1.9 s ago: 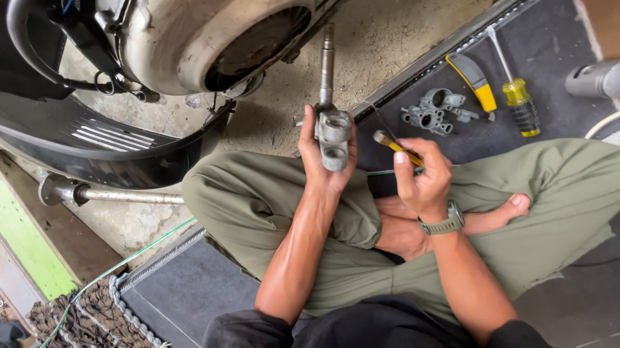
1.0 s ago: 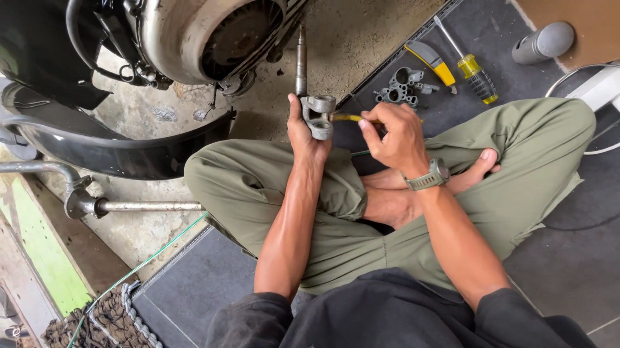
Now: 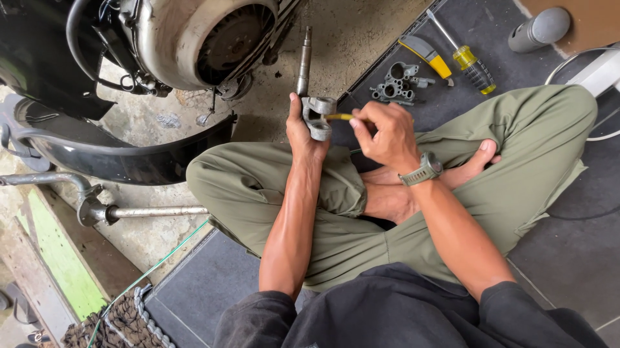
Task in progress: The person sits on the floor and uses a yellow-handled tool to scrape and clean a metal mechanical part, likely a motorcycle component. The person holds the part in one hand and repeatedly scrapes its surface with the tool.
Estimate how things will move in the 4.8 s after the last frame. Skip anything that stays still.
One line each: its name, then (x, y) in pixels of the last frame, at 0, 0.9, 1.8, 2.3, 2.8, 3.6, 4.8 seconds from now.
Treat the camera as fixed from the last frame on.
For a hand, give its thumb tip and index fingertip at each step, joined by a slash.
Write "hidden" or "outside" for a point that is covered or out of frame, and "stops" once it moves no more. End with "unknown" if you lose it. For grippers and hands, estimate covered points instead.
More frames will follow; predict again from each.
thin yellow-handled brush: (360, 118) (374, 113) (369, 118) (370, 120) (361, 122) (376, 119) (366, 125)
left hand: (294, 96)/(307, 101) (292, 94)/(305, 101) (294, 90)/(305, 99) (286, 88)/(298, 94) (291, 88)/(298, 90) (288, 90)/(288, 93) (287, 92)/(293, 95)
right hand: (352, 121)/(356, 121) (362, 111)/(366, 114) (354, 118)/(357, 117) (358, 121)/(362, 119) (351, 124)/(351, 122) (360, 120)/(362, 118) (353, 129)/(359, 130)

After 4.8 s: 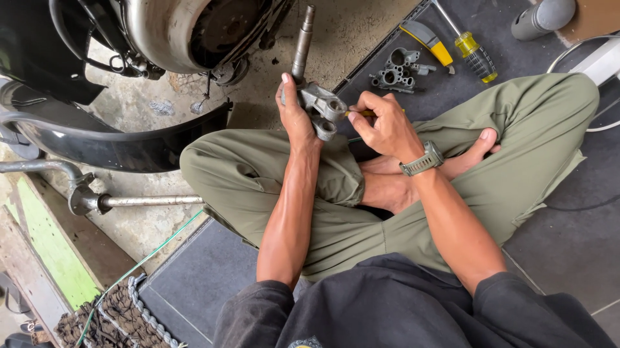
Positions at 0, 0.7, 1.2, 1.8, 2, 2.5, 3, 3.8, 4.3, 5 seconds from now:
thin yellow-handled brush: (364, 112) (362, 113) (373, 112) (367, 113) (355, 117) (365, 114) (355, 118) (345, 117) (355, 116) (354, 117)
left hand: (284, 77)/(290, 80) (280, 79)/(287, 83) (280, 77)/(289, 81) (281, 79)/(290, 83) (280, 78)/(287, 82) (278, 82)/(294, 85) (274, 84)/(287, 85) (273, 82)/(288, 81) stops
right hand: (351, 116)/(357, 117) (350, 115)/(352, 116) (355, 112)/(359, 114) (353, 116)/(357, 116) (344, 120)/(348, 119) (352, 115)/(357, 119) (346, 120)/(350, 121) (344, 122)/(346, 125) (348, 119)/(354, 123) (346, 122)/(357, 125)

